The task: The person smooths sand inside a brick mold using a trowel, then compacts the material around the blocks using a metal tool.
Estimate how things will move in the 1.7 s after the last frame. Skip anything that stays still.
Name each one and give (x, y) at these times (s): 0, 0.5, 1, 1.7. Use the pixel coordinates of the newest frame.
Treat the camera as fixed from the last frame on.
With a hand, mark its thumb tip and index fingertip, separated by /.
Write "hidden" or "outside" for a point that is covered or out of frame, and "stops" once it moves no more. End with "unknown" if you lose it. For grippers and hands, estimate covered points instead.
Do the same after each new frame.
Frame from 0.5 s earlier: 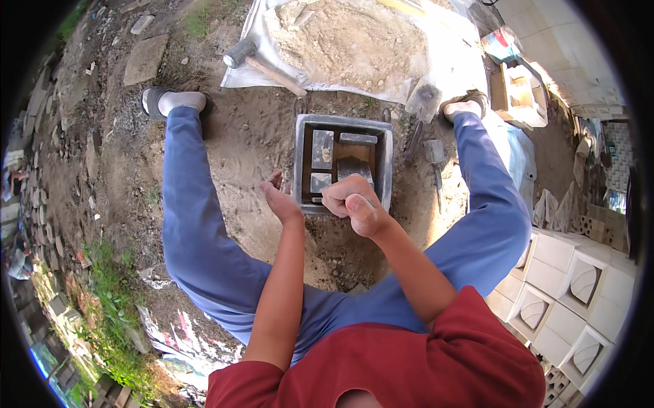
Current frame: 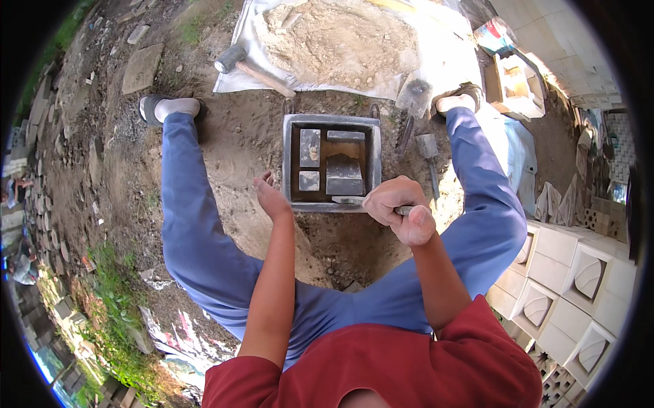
metal tamping tool with flat head: (370, 204) (436, 184) (448, 186) (424, 184)
left hand: (256, 179)/(271, 171) (306, 172)/(298, 160) (349, 216)/(341, 198) (378, 215)/(352, 216)
right hand: (422, 213)/(405, 215) (530, 200)/(484, 207) (505, 185)/(471, 197) (436, 174)/(424, 189)

